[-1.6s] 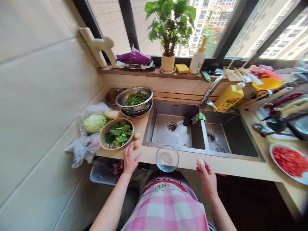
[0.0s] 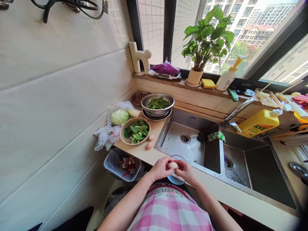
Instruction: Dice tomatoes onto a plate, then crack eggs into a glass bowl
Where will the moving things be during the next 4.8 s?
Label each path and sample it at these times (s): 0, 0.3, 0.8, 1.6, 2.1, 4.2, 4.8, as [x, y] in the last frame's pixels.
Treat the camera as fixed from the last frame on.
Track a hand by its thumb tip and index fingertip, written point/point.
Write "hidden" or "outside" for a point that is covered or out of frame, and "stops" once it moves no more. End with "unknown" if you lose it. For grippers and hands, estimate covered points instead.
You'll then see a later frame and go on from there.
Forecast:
pale egg: [173, 166] [174, 166] [175, 166] [177, 168] [177, 168] [123, 170] hidden
brown egg: [149, 146] [149, 146] [149, 146] [149, 146] [149, 146] [148, 146] [201, 165]
left hand: [172, 169]/[174, 164] [173, 169]/[175, 165] [174, 170]/[179, 165] [173, 170]/[179, 169] [175, 173]/[180, 172] [130, 168]/[123, 166] [156, 166]/[155, 160]
right hand: [174, 171]/[171, 164] [175, 171]/[172, 164] [177, 170]/[173, 161] [187, 173]/[181, 164] [188, 175]/[182, 166] [151, 146]/[149, 147] [196, 167]/[203, 163]

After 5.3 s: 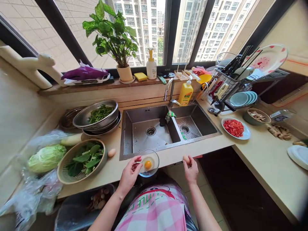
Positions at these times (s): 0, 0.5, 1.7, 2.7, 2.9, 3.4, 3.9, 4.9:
brown egg: [186, 159] [153, 160] [143, 161] [142, 159] [143, 159] [143, 161] stops
left hand: [141, 164]/[141, 158] [149, 166]/[151, 154] [146, 165]/[148, 159] [146, 162]/[147, 158] [146, 163]/[148, 157] [147, 164]/[149, 158] [147, 165]/[150, 157] [141, 168]/[145, 156]
right hand: [186, 160]/[190, 157] [158, 155]/[155, 161] [149, 164]/[145, 161] [149, 161]/[144, 159] [150, 161]/[145, 159] [151, 163]/[145, 161] [150, 163]/[145, 161] [156, 162]/[146, 156]

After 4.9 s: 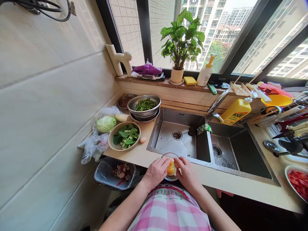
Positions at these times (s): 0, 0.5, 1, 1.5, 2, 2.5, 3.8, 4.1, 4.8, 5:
brown egg: [172, 164] [172, 164] [172, 167] [178, 165] [168, 167] [121, 173] hidden hidden hidden hidden
brown egg: [143, 140] [143, 140] [143, 140] [143, 140] [143, 140] [142, 140] [213, 187] [199, 179] [170, 163] [170, 163]
left hand: [166, 168]/[173, 159] [165, 169]/[172, 158] [167, 171]/[172, 159] [171, 170]/[174, 165] [163, 162]/[167, 162] [119, 172]/[118, 174] [172, 177]/[171, 171] [174, 173]/[177, 162] [170, 167]/[169, 161] [169, 168]/[171, 162]
right hand: [181, 171]/[173, 160] [181, 170]/[173, 162] [179, 171]/[173, 162] [180, 170]/[181, 163] [170, 173]/[169, 164] [146, 143]/[142, 137] [214, 186]/[213, 184] unknown

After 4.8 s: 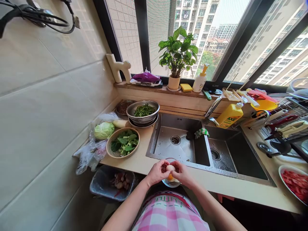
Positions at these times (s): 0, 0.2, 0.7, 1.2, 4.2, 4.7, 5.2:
clear glass bowl: [171, 175] [171, 175] [171, 175] [171, 175] outside outside outside
right hand: [171, 173]/[169, 168] [173, 174]/[169, 168] [174, 174]/[169, 166] [179, 173]/[172, 165] outside unknown

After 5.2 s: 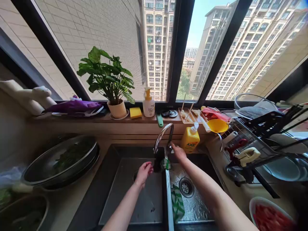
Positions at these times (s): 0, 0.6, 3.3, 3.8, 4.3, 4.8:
left hand: [154, 164]/[152, 163] [154, 154]/[155, 157] unknown
right hand: [175, 152]/[171, 143] [150, 160]/[148, 161] unknown

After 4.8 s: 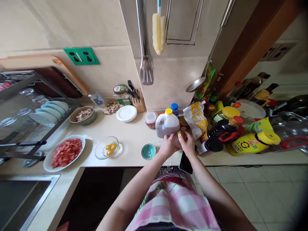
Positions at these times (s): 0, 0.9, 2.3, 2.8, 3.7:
glass jar of white powder: [176, 141] [174, 142] [157, 149] [163, 169] [172, 155]
gold jar lid: [182, 136] [183, 141] hidden [172, 156] [182, 153]
left hand: [177, 149]/[173, 134] [164, 136]/[165, 135] [159, 160]/[154, 144] [163, 175]/[169, 160] [174, 162]/[173, 146]
right hand: [178, 135]/[181, 131] [180, 148]/[181, 133] unknown

